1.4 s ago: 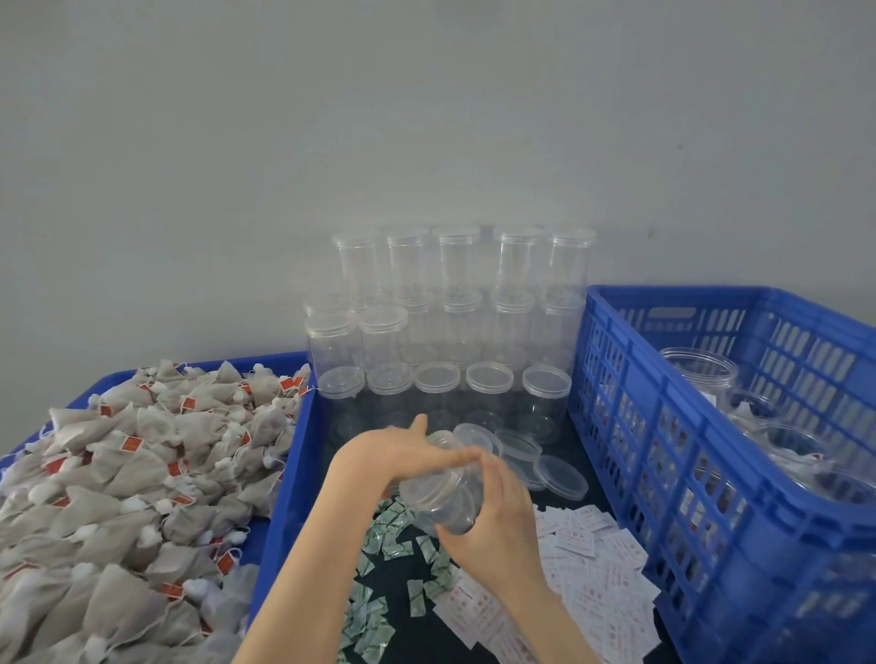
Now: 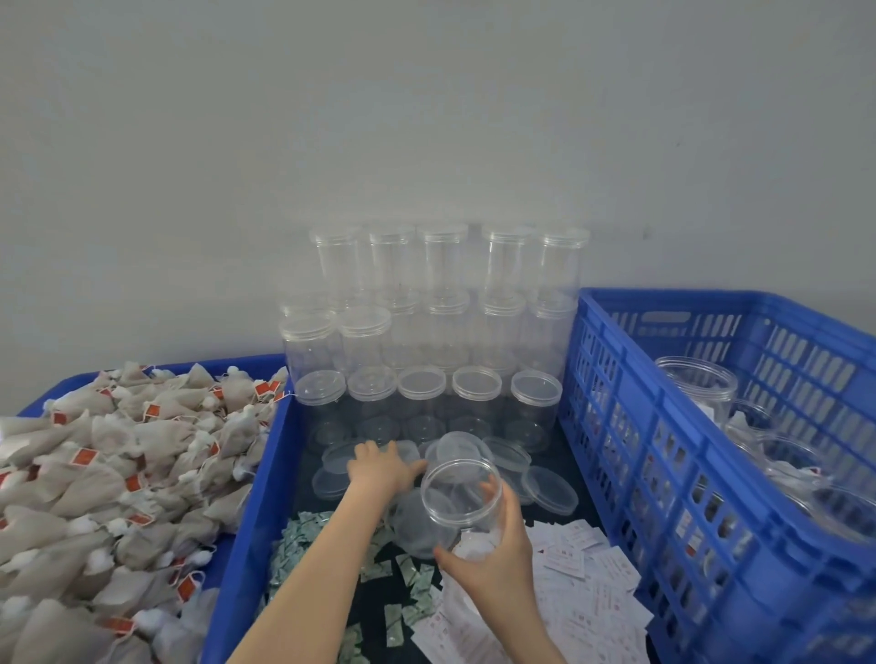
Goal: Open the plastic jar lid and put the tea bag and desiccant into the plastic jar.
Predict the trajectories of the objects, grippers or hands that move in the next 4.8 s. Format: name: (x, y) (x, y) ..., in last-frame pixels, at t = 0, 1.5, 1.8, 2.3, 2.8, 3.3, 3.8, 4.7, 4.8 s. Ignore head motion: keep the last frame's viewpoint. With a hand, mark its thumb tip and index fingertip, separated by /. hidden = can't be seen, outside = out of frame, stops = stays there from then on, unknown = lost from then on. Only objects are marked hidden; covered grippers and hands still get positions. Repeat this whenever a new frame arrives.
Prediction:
clear plastic jar: (463, 512) (291, 538) (296, 535) (294, 529) (295, 539) (304, 529) (309, 533) stops
clear round jar lid: (394, 456) (377, 465) stops
white tea bag with red tag: hidden (228, 408) (283, 492) (287, 572) (290, 574) (299, 563) hidden hidden hidden
white tea bag with red tag: hidden hidden hidden hidden (98, 438) (276, 454) (322, 544) (329, 553) (328, 553)
left hand: (425, 460)/(385, 439) (191, 413)/(223, 388) (256, 465)/(304, 463) (175, 446)/(189, 426) (105, 465)/(114, 467) (274, 439)/(291, 431) (305, 486)/(334, 482) (204, 513)/(217, 497) (208, 496)/(218, 483)
right hand: (425, 555)/(479, 474) (258, 596)/(301, 494) (258, 591)/(304, 486) (258, 590)/(306, 485) (263, 594)/(309, 492) (268, 587)/(316, 481) (275, 588)/(317, 485) (281, 593)/(323, 492) (280, 595)/(322, 494)

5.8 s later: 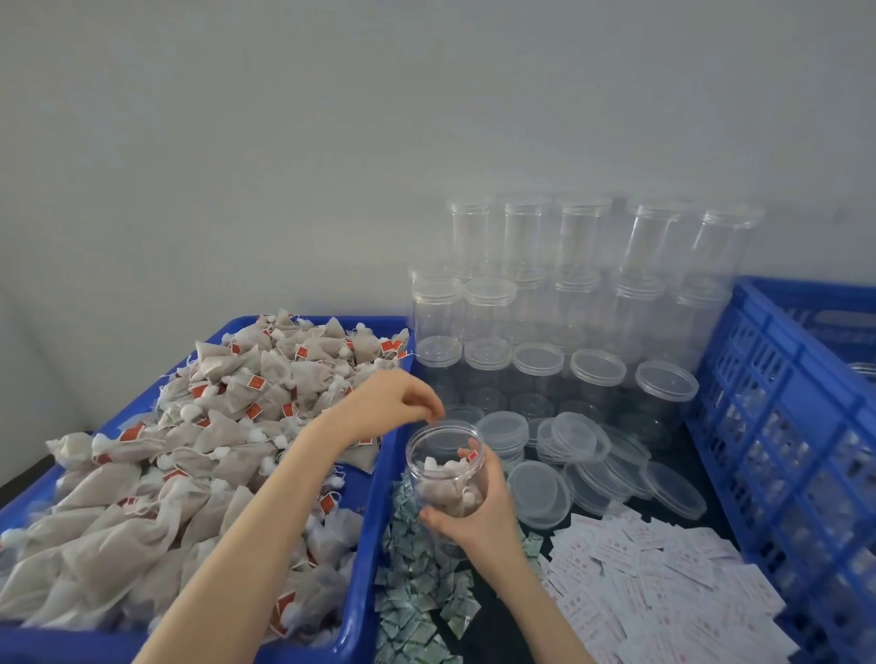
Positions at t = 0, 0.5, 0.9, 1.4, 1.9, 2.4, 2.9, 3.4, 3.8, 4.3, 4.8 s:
clear plastic jar: (448, 475) (450, 476) (447, 475) (439, 475) (446, 477) (449, 470) (454, 471) (447, 473) (480, 481) (487, 485) (516, 497)
white tea bag with red tag: hidden hidden hidden (402, 375) (450, 479) (446, 475) (452, 477) (444, 477) hidden hidden hidden
white tea bag with red tag: hidden hidden hidden hidden hidden hidden (278, 365) (428, 367) (482, 466) (488, 484) (515, 491)
left hand: (429, 413)/(444, 419) (371, 453)/(373, 440) (362, 440)/(365, 446) (382, 363)/(397, 363) (439, 463)/(457, 471) (316, 402)/(323, 369) (303, 384)/(309, 388) (406, 363)/(435, 363) (472, 467)/(507, 457) (496, 470)/(494, 475) (474, 421)/(478, 428)
right hand: (415, 519)/(458, 441) (417, 521)/(461, 442) (415, 521)/(461, 441) (406, 522)/(453, 439) (413, 524)/(456, 438) (416, 518)/(458, 437) (421, 518)/(462, 441) (417, 523)/(461, 438) (443, 524)/(486, 447) (456, 521)/(496, 449) (484, 535)/(521, 471)

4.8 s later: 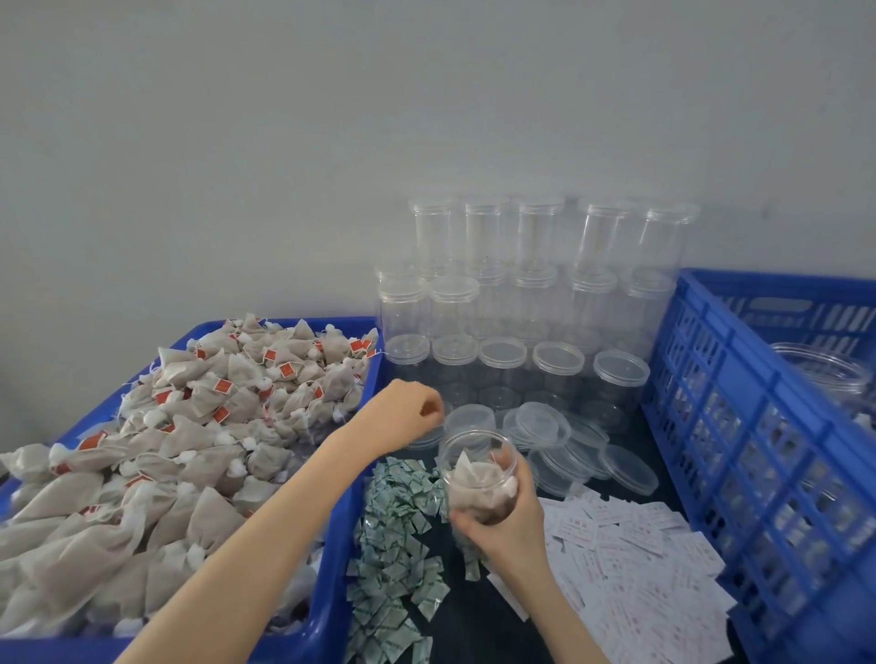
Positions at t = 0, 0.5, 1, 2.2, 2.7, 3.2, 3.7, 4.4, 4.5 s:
clear plastic jar: (479, 482) (498, 482) (495, 483) (628, 466) (645, 474) (627, 475) (618, 476) (607, 446) (611, 441)
white tea bag with red tag: (478, 476) (495, 475) (492, 477) (631, 467) (647, 474) (630, 473) hidden hidden hidden
small green desiccant packet: hidden hidden (466, 417) (611, 445) (626, 451) (609, 454) (601, 438) (589, 411) (591, 404)
white printed paper slip: hidden hidden hidden hidden (576, 535) (586, 397) (631, 478) (603, 431) (608, 425)
left hand: (438, 412)/(442, 419) (383, 479)/(393, 473) (471, 411)/(474, 409) (581, 539)/(567, 517) (569, 531)/(564, 528) (583, 391)/(582, 378) (648, 450)/(585, 467) (625, 466)/(603, 391) (627, 458)/(602, 379)
right hand: (449, 519)/(484, 457) (461, 520)/(506, 449) (463, 522)/(501, 448) (577, 499)/(644, 441) (591, 504)/(663, 446) (576, 508)/(639, 449) (565, 506)/(623, 444) (571, 429)/(623, 368) (565, 434)/(622, 361)

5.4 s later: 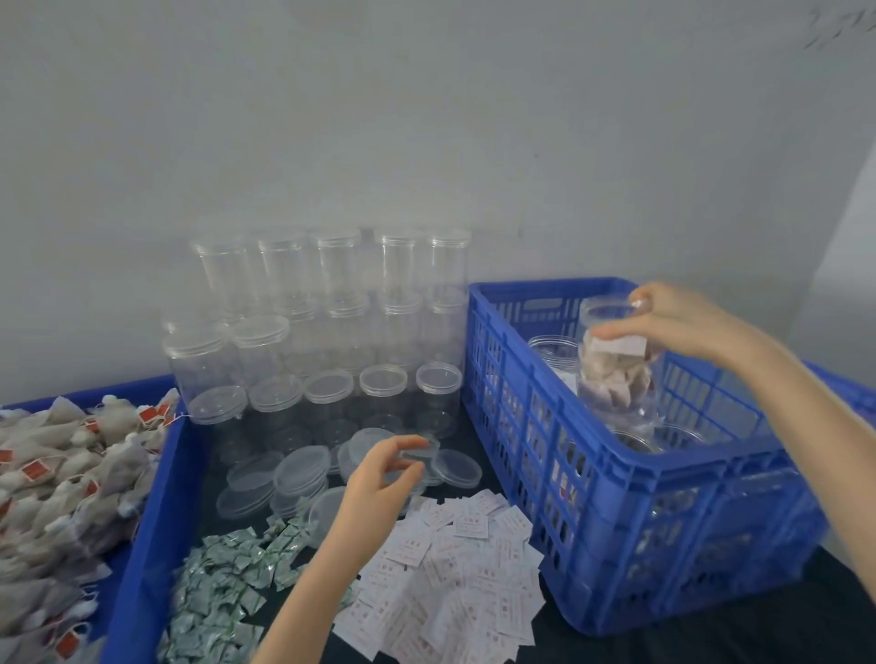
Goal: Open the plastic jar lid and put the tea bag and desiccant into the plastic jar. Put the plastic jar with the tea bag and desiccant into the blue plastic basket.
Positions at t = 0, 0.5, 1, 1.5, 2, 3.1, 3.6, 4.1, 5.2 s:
clear plastic jar: (617, 359) (596, 407) (595, 410) (602, 406) stops
white printed paper slip: (619, 345) (607, 418) hidden hidden hidden hidden hidden hidden hidden
clear plastic jar: (268, 361) (268, 361) (268, 361) (268, 361) (258, 359) (300, 354) (327, 491) (364, 475) (353, 508)
clear round jar lid: (260, 330) (260, 330) (260, 330) (260, 330) (250, 329) (285, 314) (318, 443) (354, 435) (341, 481)
left hand: (416, 462)/(428, 445) (419, 477)/(429, 460) (417, 481)/(430, 465) (398, 481)/(409, 464) (283, 370)/(259, 339) (301, 339)/(286, 310) (361, 452)/(382, 400) (391, 413)/(376, 395) (346, 538)/(371, 426)
right hand: (587, 335)/(623, 317) (572, 410)/(592, 371) (597, 444)/(587, 364) (592, 355)/(618, 299) (328, 376)/(351, 339) (329, 430)/(364, 378) (329, 530)/(334, 446) (328, 503)/(383, 428) (325, 552)/(368, 457)

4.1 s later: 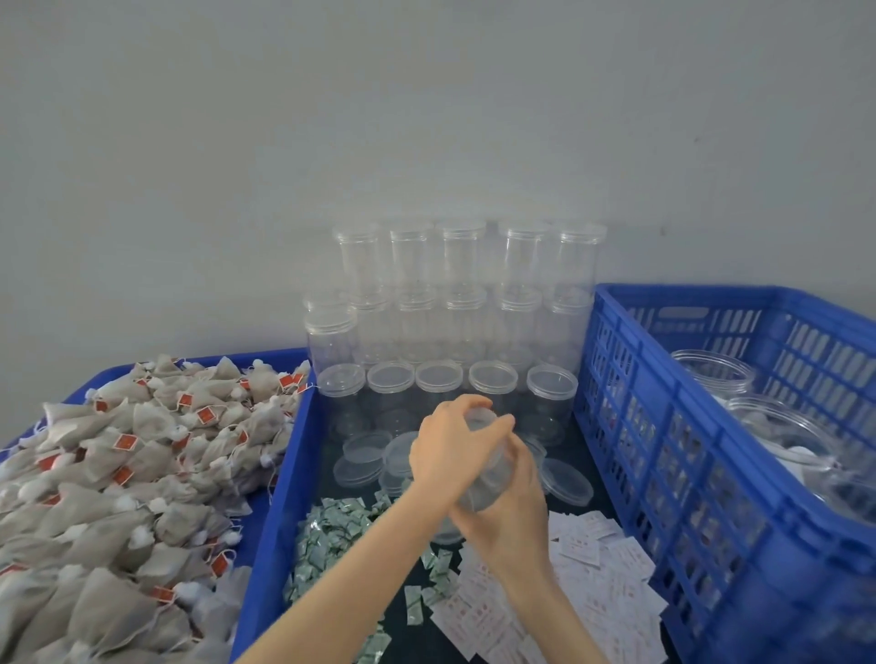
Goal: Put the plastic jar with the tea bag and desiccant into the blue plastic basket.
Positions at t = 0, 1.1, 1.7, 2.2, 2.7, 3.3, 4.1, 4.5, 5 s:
clear plastic jar: (479, 472) (467, 505) (452, 514) (455, 513) (464, 507) (542, 488) (538, 481) (456, 489) (330, 514)
clear round jar lid: (476, 431) (463, 476) (439, 489) (443, 485) (453, 478) (479, 430) (487, 443) (472, 445) (472, 445)
left hand: (512, 414)/(496, 392) (460, 534)/(489, 424) (496, 482)/(451, 421) (490, 459)/(447, 400) (483, 445)/(456, 421) (498, 449)/(473, 399) (517, 465)/(513, 428) (404, 410)/(408, 404) (241, 478)/(233, 447)
right hand: (440, 492)/(498, 427) (436, 541)/(481, 454) (437, 554)/(468, 464) (436, 553)/(472, 461) (432, 542)/(484, 456) (498, 519)/(551, 462) (498, 522)/(548, 456) (420, 537)/(466, 459) (300, 575)/(348, 467)

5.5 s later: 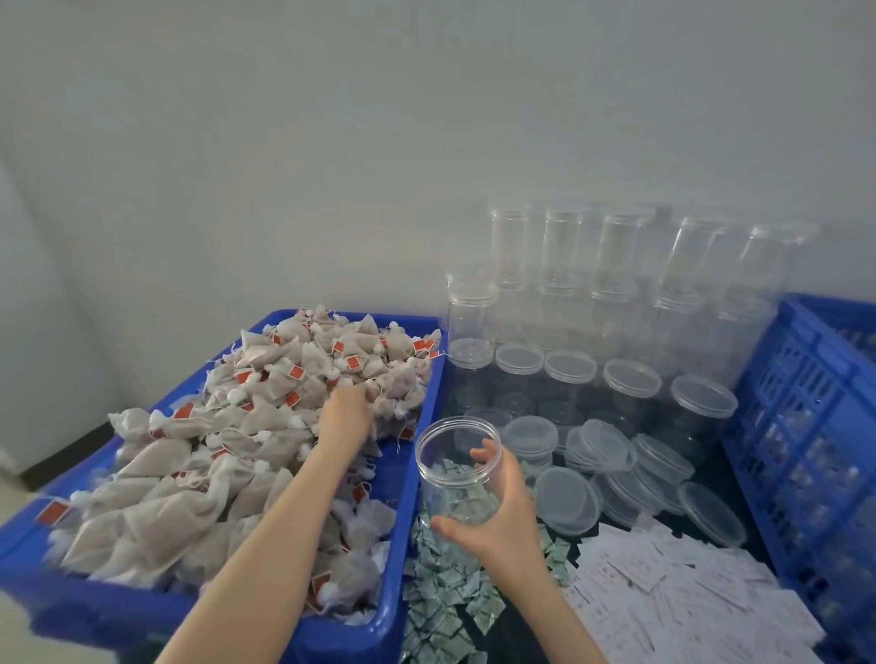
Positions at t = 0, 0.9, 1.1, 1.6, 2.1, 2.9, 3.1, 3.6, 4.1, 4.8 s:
clear plastic jar: (461, 479) (439, 468) (444, 471) (442, 477) (441, 483) (462, 479) (465, 480) (455, 479) (453, 484) (448, 486)
white tea bag with red tag: hidden (436, 480) (443, 497) (445, 505) (448, 508) hidden hidden hidden hidden hidden
white tea bag with red tag: hidden hidden hidden hidden (410, 384) (466, 474) (475, 505) (466, 504) (465, 509) (460, 512)
left hand: (361, 407)/(367, 397) (436, 435)/(453, 426) (381, 411)/(393, 397) (344, 476)/(345, 465) (407, 378)/(423, 360) (471, 455)/(478, 454) (415, 413)/(430, 412) (337, 512)/(343, 488) (305, 492)/(312, 475) (448, 388)/(459, 370)
right hand: (427, 526)/(474, 442) (407, 517)/(450, 427) (415, 520)/(455, 435) (411, 526)/(458, 441) (411, 534)/(459, 446) (423, 530)/(468, 440) (431, 527)/(477, 447) (425, 525)/(466, 443) (425, 533)/(464, 449) (417, 538)/(460, 450)

